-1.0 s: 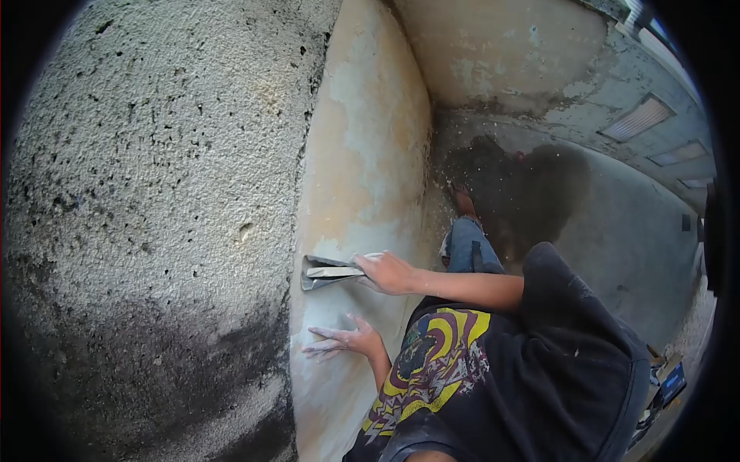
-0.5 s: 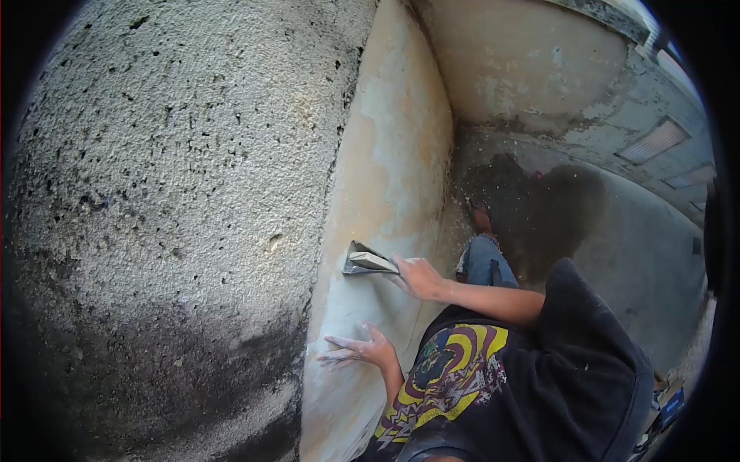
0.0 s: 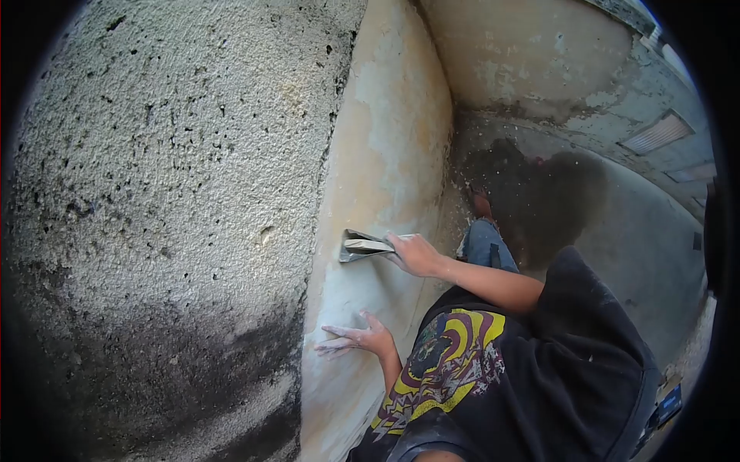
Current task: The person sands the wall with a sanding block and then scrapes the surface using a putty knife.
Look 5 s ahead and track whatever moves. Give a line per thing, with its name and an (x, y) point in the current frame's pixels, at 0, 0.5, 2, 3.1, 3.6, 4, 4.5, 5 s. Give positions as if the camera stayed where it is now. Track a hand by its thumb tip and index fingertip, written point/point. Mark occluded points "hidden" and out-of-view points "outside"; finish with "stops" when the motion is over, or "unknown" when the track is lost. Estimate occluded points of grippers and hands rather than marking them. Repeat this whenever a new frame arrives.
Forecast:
metal putty knife: (365, 246) (348, 258) (372, 257) (374, 266) (375, 257) (379, 252) (376, 248) (391, 238)
right hand: (387, 257)/(388, 242) (381, 269)/(381, 253) (393, 271)/(395, 257) (389, 275)/(390, 263) (397, 263)/(399, 253) (396, 264)/(397, 252) (400, 252)/(402, 239) (409, 242)/(409, 233)

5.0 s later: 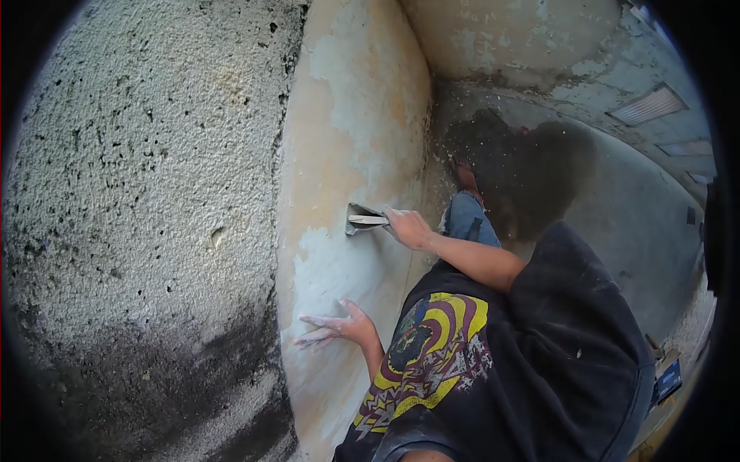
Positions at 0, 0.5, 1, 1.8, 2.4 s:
metal putty knife: (368, 219) (360, 227) (342, 240) (362, 228) (363, 227)
right hand: (387, 223)/(386, 213) (381, 231)/(378, 220) (369, 238)/(361, 224) (380, 235)/(379, 223) (377, 238)/(379, 222)

